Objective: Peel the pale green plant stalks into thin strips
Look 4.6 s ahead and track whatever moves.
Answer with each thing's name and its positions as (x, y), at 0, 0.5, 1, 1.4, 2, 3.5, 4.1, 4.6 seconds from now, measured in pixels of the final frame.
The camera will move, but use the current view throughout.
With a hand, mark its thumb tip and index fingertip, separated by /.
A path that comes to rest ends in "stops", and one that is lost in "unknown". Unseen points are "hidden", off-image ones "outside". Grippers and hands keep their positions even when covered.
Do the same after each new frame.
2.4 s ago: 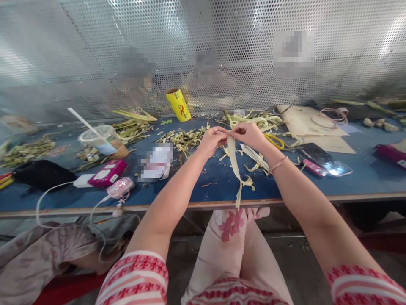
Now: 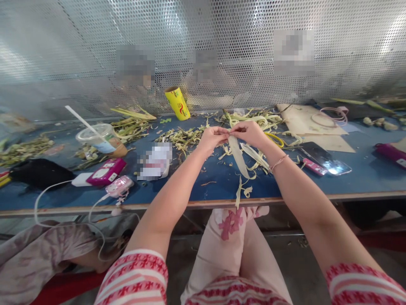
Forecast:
pale green plant stalk: (237, 153) (237, 153) (237, 152) (237, 152) (235, 152) (236, 151) (245, 149) (247, 150)

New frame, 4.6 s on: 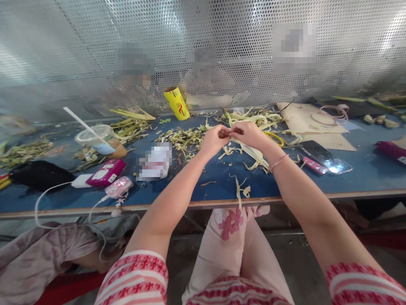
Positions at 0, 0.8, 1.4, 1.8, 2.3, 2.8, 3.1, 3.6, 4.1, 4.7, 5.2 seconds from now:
pale green plant stalk: (246, 149) (245, 150) (245, 149) (244, 148) (244, 148) (244, 147) (242, 142) (226, 119) (207, 108) (208, 106) (214, 110)
scissors with red and yellow handles: (273, 138) (273, 138) (273, 138) (273, 138) (273, 138) (273, 138) (273, 138) (261, 138) (244, 128) (231, 136) (230, 137)
left hand: (230, 138)/(229, 134) (229, 137)/(230, 135) (230, 141)/(228, 136) (230, 139)/(228, 135) (235, 141)/(228, 136) (233, 141)/(230, 136) (233, 141)/(231, 135) (219, 128)/(216, 126) (206, 122)/(201, 123) (209, 124)/(206, 122) (215, 126)/(211, 124)
right hand: (230, 135)/(232, 135) (232, 135)/(231, 135) (233, 135)/(231, 137) (231, 135)/(231, 135) (232, 137)/(230, 137) (232, 137)/(230, 135) (232, 133)/(230, 130) (264, 143)/(265, 141) (238, 132)/(249, 126) (222, 139)/(232, 135) (220, 140)/(230, 139)

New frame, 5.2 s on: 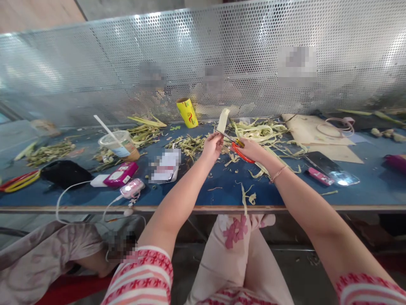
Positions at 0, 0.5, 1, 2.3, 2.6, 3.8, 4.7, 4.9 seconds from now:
pale green plant stalk: (223, 120) (226, 116) (227, 143) (234, 144) (234, 144) (233, 141) stops

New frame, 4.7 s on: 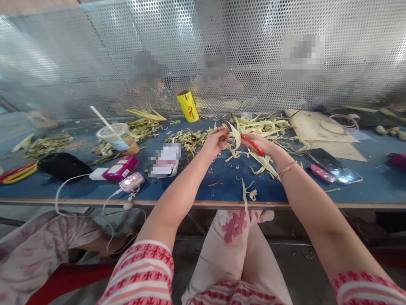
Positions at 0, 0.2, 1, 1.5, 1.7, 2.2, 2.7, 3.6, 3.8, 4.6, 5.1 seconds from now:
pale green plant stalk: (235, 136) (235, 135) (231, 131) (236, 135) (235, 135) (237, 135) (237, 137) (235, 134) (228, 129) (221, 124) (226, 128)
scissors with red and yellow handles: (246, 139) (246, 138) (259, 145) (266, 150) (266, 150) (266, 150) (266, 150) (266, 150) (260, 148) (247, 141) (246, 141)
left hand: (227, 130)/(224, 128) (229, 130)/(225, 129) (234, 135)/(232, 134) (238, 143)/(234, 135) (237, 142)/(233, 134) (236, 141)/(236, 139) (238, 142)/(236, 140) (235, 137)/(235, 136) (228, 131)/(229, 131) (221, 126)/(221, 127) (227, 131)/(227, 131)
right hand: (234, 140)/(243, 146) (235, 139)/(242, 144) (258, 146)/(262, 147) (237, 137)/(234, 136) (236, 138)/(235, 137) (240, 140)/(237, 140) (241, 140)/(238, 141) (254, 135)/(252, 131) (260, 152)/(260, 149) (239, 144)/(244, 134) (238, 143)/(243, 136)

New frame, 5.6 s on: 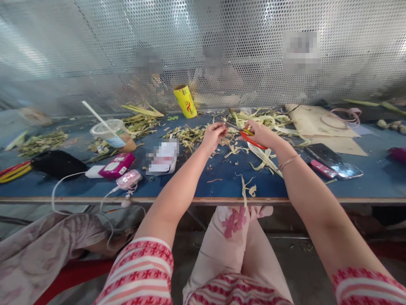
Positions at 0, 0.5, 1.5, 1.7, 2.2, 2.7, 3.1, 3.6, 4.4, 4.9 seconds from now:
pale green plant stalk: (225, 123) (225, 125) (231, 130) (232, 130) (235, 131) (239, 129) (240, 129) (241, 124) (237, 128) (237, 127)
scissors with red and yellow handles: (246, 135) (264, 140) (276, 140) stops
small thin pale plant strip: (232, 150) (232, 150) (232, 150) (232, 150) (232, 150) (233, 150) (232, 150) (234, 133) stops
left hand: (226, 126)/(226, 125) (231, 128)/(230, 128) (237, 134)/(230, 128) (239, 136)/(232, 129) (236, 138)/(235, 133) (227, 150)/(236, 148) (230, 152)/(236, 151) (237, 136)/(231, 128) (236, 134)/(230, 123) (236, 133)/(232, 128)
right hand: (237, 138)/(244, 131) (256, 132)/(261, 127) (235, 133)/(232, 133) (236, 134)/(233, 133) (237, 135)/(235, 135) (239, 131)/(240, 130) (240, 131)/(241, 129) (240, 124)/(240, 123) (235, 129)/(237, 128) (236, 126)/(239, 126)

